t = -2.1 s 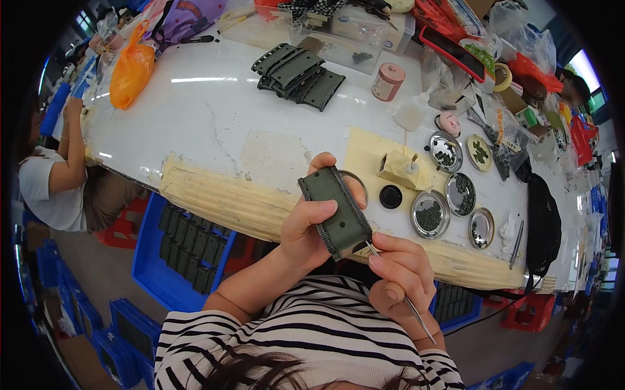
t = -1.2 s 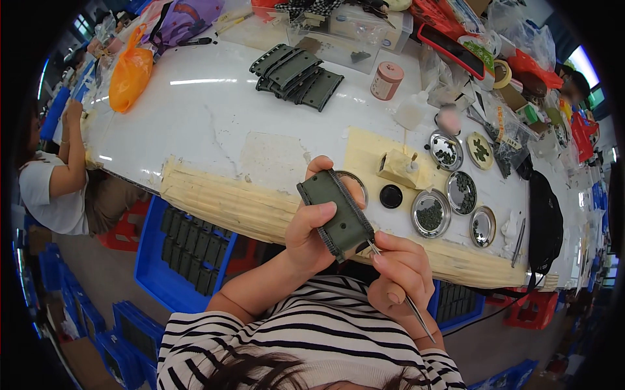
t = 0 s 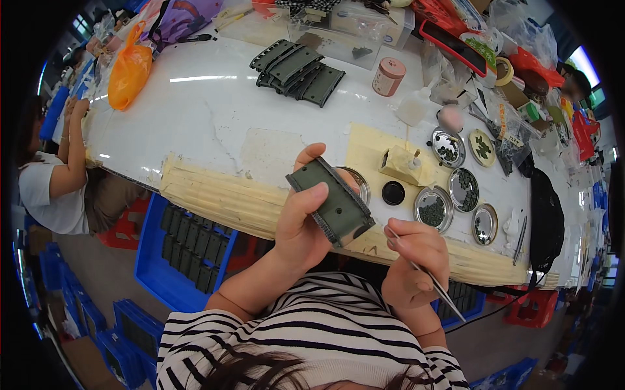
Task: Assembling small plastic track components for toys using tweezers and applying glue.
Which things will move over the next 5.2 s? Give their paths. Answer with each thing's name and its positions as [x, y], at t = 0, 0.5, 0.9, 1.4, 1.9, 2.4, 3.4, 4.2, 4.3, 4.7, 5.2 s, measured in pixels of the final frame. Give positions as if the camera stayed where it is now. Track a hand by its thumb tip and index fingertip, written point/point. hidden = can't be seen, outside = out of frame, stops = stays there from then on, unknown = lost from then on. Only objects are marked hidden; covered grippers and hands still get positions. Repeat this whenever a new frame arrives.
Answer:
dark green toy track chassis: [331, 202] [282, 185] [281, 189] [351, 216] [358, 217] [360, 217] [333, 195] [330, 196] [332, 194] [341, 196] [338, 193]
metal tweezers: [426, 274] [387, 209] [375, 207] [420, 229] [422, 233] [422, 236] [439, 215] [436, 213] [453, 225] [431, 257] [428, 255]
left hand: [316, 185]/[320, 141] [286, 182]/[279, 152] [275, 179]/[273, 152] [346, 188]/[356, 211] [349, 188]/[367, 208] [349, 188]/[370, 204] [332, 201]/[334, 158] [316, 185]/[331, 164] [317, 184]/[331, 161] [328, 185]/[338, 161] [330, 186]/[332, 158]
right hand: [401, 264]/[399, 238] [351, 208]/[353, 200] [345, 207]/[347, 198] [371, 230]/[368, 208] [386, 223]/[379, 205] [384, 224]/[378, 205] [413, 198]/[409, 195] [410, 196]/[408, 193] [430, 203]/[422, 197] [404, 246]/[383, 230] [399, 241]/[382, 226]

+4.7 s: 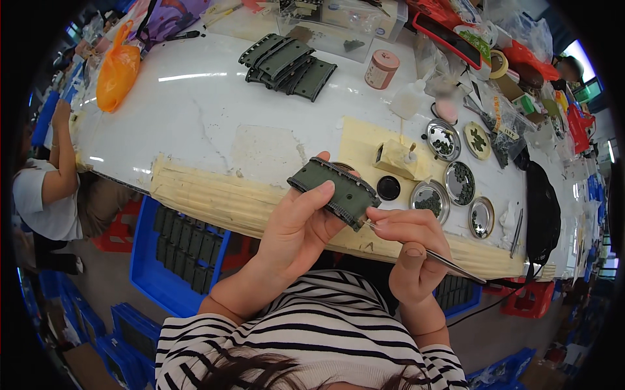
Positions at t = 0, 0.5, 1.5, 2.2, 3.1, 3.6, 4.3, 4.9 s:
dark green toy track chassis: [335, 192] [332, 189] [357, 191] [364, 190] [354, 154] stops
metal tweezers: [430, 253] [427, 252] [413, 297] [420, 306] [427, 304] [422, 305] stops
left hand: [321, 182]/[332, 157] [324, 183]/[325, 153] [330, 165]/[360, 147] [339, 161]/[374, 149] [302, 135]/[360, 142] [305, 133]/[357, 147] stops
right hand: [402, 243]/[380, 227] [397, 238]/[379, 223] [366, 308]/[374, 263] [379, 324]/[385, 273] [408, 330]/[399, 271] [391, 323]/[390, 268] [396, 325]/[389, 267] [397, 323]/[392, 264]

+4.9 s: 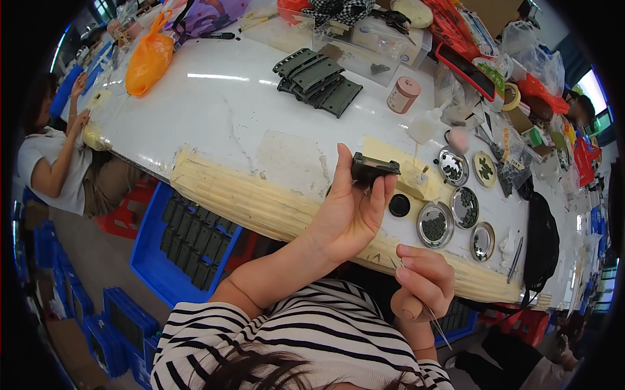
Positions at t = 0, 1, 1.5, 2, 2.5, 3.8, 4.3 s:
dark green toy track chassis: [374, 168] [374, 211] [374, 211] [392, 251] [378, 261] [382, 223] [385, 240]
metal tweezers: [424, 306] [419, 293] [421, 291] [441, 272] [488, 262] [421, 288] [419, 299]
left hand: [333, 147]/[380, 165] [333, 181]/[370, 182] [319, 182]/[365, 183] [374, 257]/[368, 186] [377, 277]/[396, 252] [396, 244]/[394, 242] [389, 233]/[381, 254]
right hand: [400, 323]/[399, 270] [377, 272]/[397, 242] [384, 273]/[402, 243] [384, 284]/[434, 261] [483, 221]/[484, 220] [402, 250]/[414, 242] [399, 262]/[405, 242]

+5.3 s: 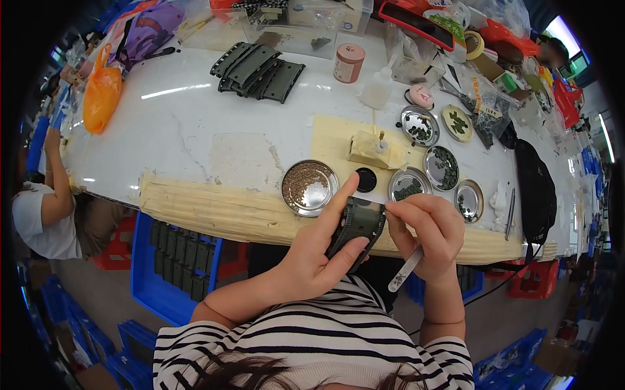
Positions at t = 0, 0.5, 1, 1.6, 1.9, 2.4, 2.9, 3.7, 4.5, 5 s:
dark green toy track chassis: [356, 229] [352, 232] [351, 237] [353, 231] [348, 229] [347, 230] [346, 230] [339, 205] [349, 225] [296, 209]
metal tweezers: [409, 263] [407, 268] [410, 271] [439, 260] [492, 211] [476, 197] [476, 198] [386, 275] [416, 255] [427, 235]
left hand: [359, 241]/[350, 176] [357, 240]/[351, 177] [357, 245]/[354, 185] [359, 237]/[351, 180] [354, 236]/[349, 184] [353, 237]/[355, 192] [353, 233]/[350, 186] [362, 226]/[358, 222] [352, 230]/[352, 181] [304, 209]/[277, 153]
right hand: [393, 217]/[396, 201] [396, 230]/[390, 206] [399, 232]/[392, 209] [415, 211]/[422, 201] [475, 200]/[480, 195] [467, 198]/[470, 198] [479, 204]/[480, 196] [383, 244]/[378, 216] [380, 224]/[388, 214] [401, 203]/[407, 197]

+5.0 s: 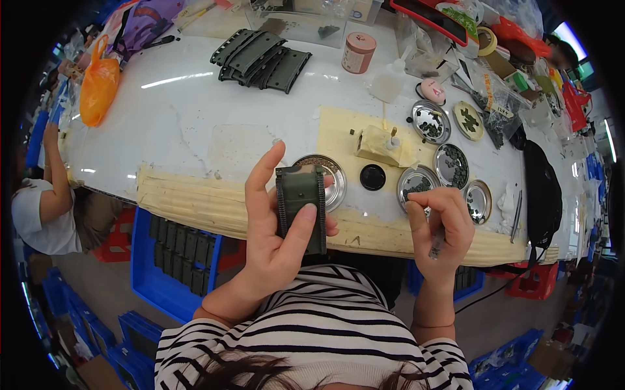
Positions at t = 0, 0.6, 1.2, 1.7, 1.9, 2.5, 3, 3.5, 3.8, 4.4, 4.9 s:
dark green toy track chassis: [301, 210] [251, 188] [249, 191] [252, 193] [254, 193] [309, 223] [331, 223] [343, 216] [351, 224] [354, 222] [357, 222]
metal tweezers: [436, 239] [319, 140] [314, 126] [322, 107] [330, 107] [379, 255] [376, 282] [378, 273] [370, 276] [385, 280] [393, 272]
left hand: [309, 210]/[280, 148] [248, 175]/[260, 164] [250, 180]/[258, 172] [253, 181]/[264, 173] [255, 182]/[265, 174] [310, 203]/[330, 202] [334, 216]/[344, 224] [348, 228]/[329, 164] [348, 239]/[348, 180] [350, 239]/[353, 178] [352, 239]/[354, 180]
right hand: [410, 204]/[418, 198] [348, 130]/[347, 126] [349, 121]/[344, 117] [353, 114]/[352, 111] [353, 118]/[356, 113] [347, 214]/[339, 206] [363, 234]/[358, 217] [367, 222]/[371, 202] [367, 230]/[372, 203] [363, 232]/[368, 207] [360, 231]/[369, 212]

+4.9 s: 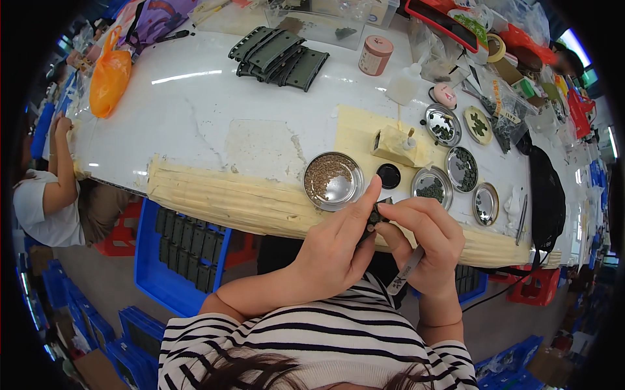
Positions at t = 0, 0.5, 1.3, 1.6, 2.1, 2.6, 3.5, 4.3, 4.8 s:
dark green toy track chassis: [375, 217] [370, 218] [356, 222] [356, 222] [352, 217] [349, 208] [356, 224] [369, 221] [374, 213]
metal tweezers: [409, 266] [440, 267] [420, 274] [417, 275] [458, 246] [431, 155] [458, 190] [477, 179] [478, 192]
thin glue applicator stick: [410, 134] [410, 134] [410, 134] [410, 134] [410, 134] [410, 134] [406, 173] [435, 151] [440, 150]
left hand: [368, 235]/[375, 176] [369, 233]/[376, 182] [333, 195]/[382, 195] [334, 202]/[380, 199] [317, 188]/[368, 181] [349, 192]/[370, 187] [344, 186]/[383, 195] [354, 185]/[397, 187] [380, 217]/[380, 178]
right hand: [378, 227]/[388, 208] [405, 221]/[416, 202] [385, 233]/[394, 207] [382, 236]/[390, 210] [424, 204]/[430, 187] [416, 143]/[420, 127] [426, 164]/[411, 161] [446, 149]/[437, 147] [447, 152]/[447, 148]

